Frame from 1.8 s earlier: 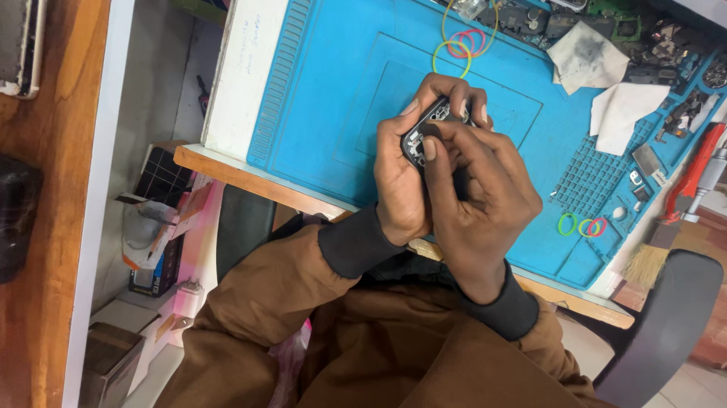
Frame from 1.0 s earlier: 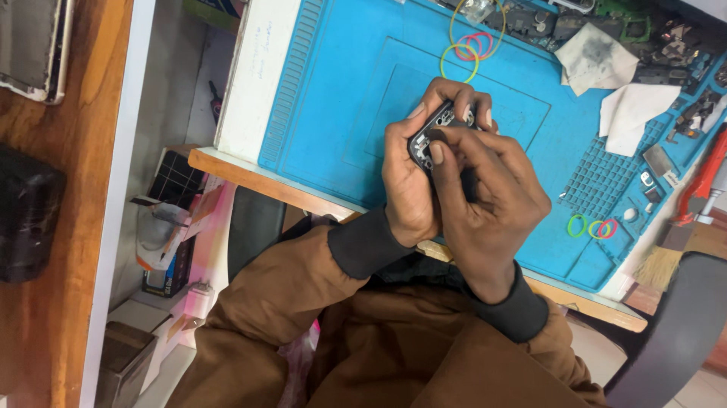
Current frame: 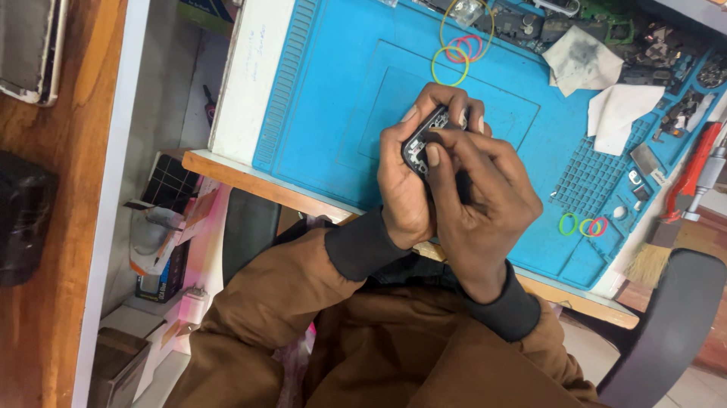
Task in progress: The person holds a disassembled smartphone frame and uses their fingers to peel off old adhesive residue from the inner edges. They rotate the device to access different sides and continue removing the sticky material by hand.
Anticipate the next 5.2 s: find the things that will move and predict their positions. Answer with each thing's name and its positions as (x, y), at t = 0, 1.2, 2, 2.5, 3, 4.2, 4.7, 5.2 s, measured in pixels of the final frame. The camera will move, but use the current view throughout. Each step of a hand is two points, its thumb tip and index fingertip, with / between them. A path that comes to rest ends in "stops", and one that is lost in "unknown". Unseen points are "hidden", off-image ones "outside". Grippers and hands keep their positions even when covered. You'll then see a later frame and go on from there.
disassembled smartphone frame: (448, 159) (445, 161) (450, 164) (455, 169) (472, 173) (464, 189) stops
left hand: (411, 110)/(446, 133) (410, 113)/(450, 134) (414, 108)/(454, 138) (415, 94)/(466, 138) (409, 86)/(489, 77) (440, 104)/(491, 116) (449, 98)/(506, 115) (447, 102)/(507, 120)
right hand: (433, 147)/(447, 128) (423, 156)/(434, 142) (428, 160)/(433, 145) (441, 159)/(444, 148) (494, 151)/(513, 129) (463, 133)/(471, 121) (470, 130)/(481, 112) (465, 151)/(471, 134)

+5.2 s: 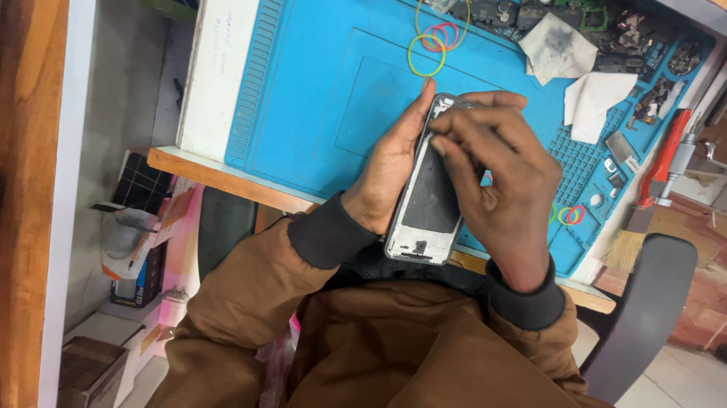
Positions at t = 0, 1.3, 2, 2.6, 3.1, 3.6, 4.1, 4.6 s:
disassembled smartphone frame: (437, 180) (423, 171) (424, 164) stops
left hand: (420, 89)/(480, 107) (399, 68)/(461, 100) (388, 64)/(449, 86) (405, 64)/(495, 87) (409, 68)/(489, 95) (408, 71)/(475, 96) (410, 67)/(466, 96) (401, 61)/(488, 89)
right hand: (439, 138)/(444, 120) (404, 182)/(402, 168) (399, 228)/(393, 215) (442, 120)/(455, 91) (434, 102)/(446, 84) (430, 100)/(440, 88) (428, 105)/(436, 95) (420, 136)/(426, 116)

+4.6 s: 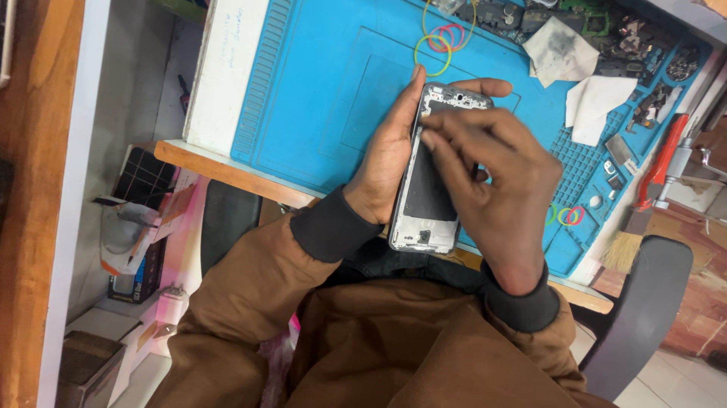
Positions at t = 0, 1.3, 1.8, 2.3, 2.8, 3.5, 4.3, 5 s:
left hand: (415, 67)/(498, 96) (414, 70)/(486, 99) (410, 69)/(485, 97) (413, 69)/(489, 99) (415, 73)/(494, 107) (422, 79)/(474, 107) (426, 82)/(489, 107) (413, 77)/(475, 98)
right hand: (433, 140)/(439, 120) (432, 150)/(437, 129) (433, 185)/(437, 159) (425, 196)/(429, 181) outside/(708, 147) (467, 115)/(470, 99) (450, 115)/(459, 96) (422, 175)/(423, 154)

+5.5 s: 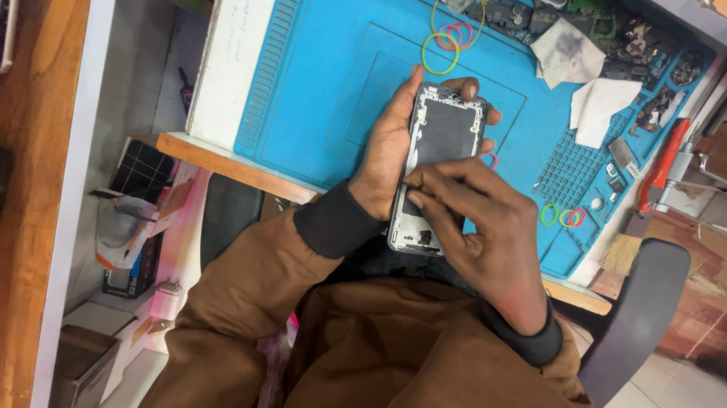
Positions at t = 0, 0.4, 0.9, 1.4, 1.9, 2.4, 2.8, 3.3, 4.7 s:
disassembled smartphone frame: (437, 169) (435, 166) (433, 163) (439, 157) (439, 123) (439, 125) (435, 126) (428, 130) (429, 132)
left hand: (414, 63)/(462, 104) (404, 58)/(454, 93) (407, 56)/(452, 92) (393, 59)/(477, 69) (396, 50)/(472, 36) (401, 53)/(471, 46) (399, 54)/(473, 42) (393, 58)/(459, 48) (404, 58)/(462, 55)
right hand: (416, 197)/(418, 174) (410, 215)/(409, 192) (410, 248)/(401, 223) (463, 181)/(474, 174) (422, 179)/(429, 153) (415, 170)/(421, 144) (406, 179)/(408, 155) (403, 196)/(396, 176) (403, 198)/(399, 177)

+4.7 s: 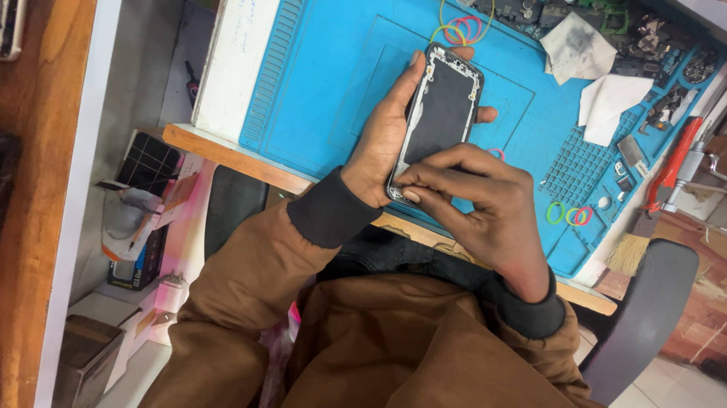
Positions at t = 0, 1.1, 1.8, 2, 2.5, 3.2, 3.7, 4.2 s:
disassembled smartphone frame: (436, 128) (439, 131) (439, 132) (440, 131) (440, 134) (450, 158) (445, 191) (510, 134)
left hand: (412, 51)/(472, 50) (417, 52)/(473, 55) (420, 53)/(477, 56) (417, 54)/(474, 57) (420, 54)/(476, 62) (449, 74)/(511, 59) (460, 96)/(512, 78) (499, 205)/(517, 50)
right hand: (409, 195)/(405, 174) (434, 197)/(404, 180) (413, 187)/(402, 176) (422, 192)/(399, 178) (429, 194)/(402, 181) (663, 128)/(643, 139) (525, 164)/(513, 156) (590, 131)/(581, 143)

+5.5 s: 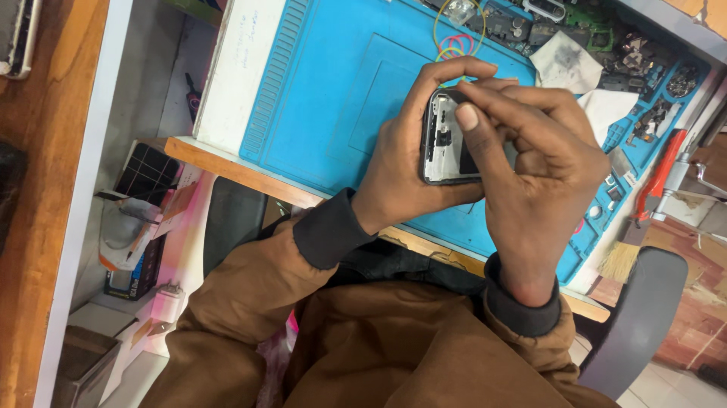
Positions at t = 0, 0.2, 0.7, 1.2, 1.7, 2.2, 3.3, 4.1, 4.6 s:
disassembled smartphone frame: (500, 136) (498, 138) (494, 140) (498, 153) (499, 156) (497, 154) (496, 156) (487, 158) (498, 162)
left hand: (505, 188)/(477, 83) (503, 189)/(475, 85) (502, 186)/(472, 99) (494, 201)/(464, 115) (494, 203)/(466, 118) (489, 201)/(475, 109) (491, 208)/(470, 118) (489, 206)/(464, 122) (494, 210)/(474, 122)
right hand: (464, 113)/(479, 85) (458, 117)/(475, 92) (455, 118)/(468, 99) (443, 135)/(452, 116) (446, 140)/(455, 114) (449, 145)/(457, 124) (436, 176)/(431, 159) (435, 186)/(431, 168) (452, 153)/(462, 126)

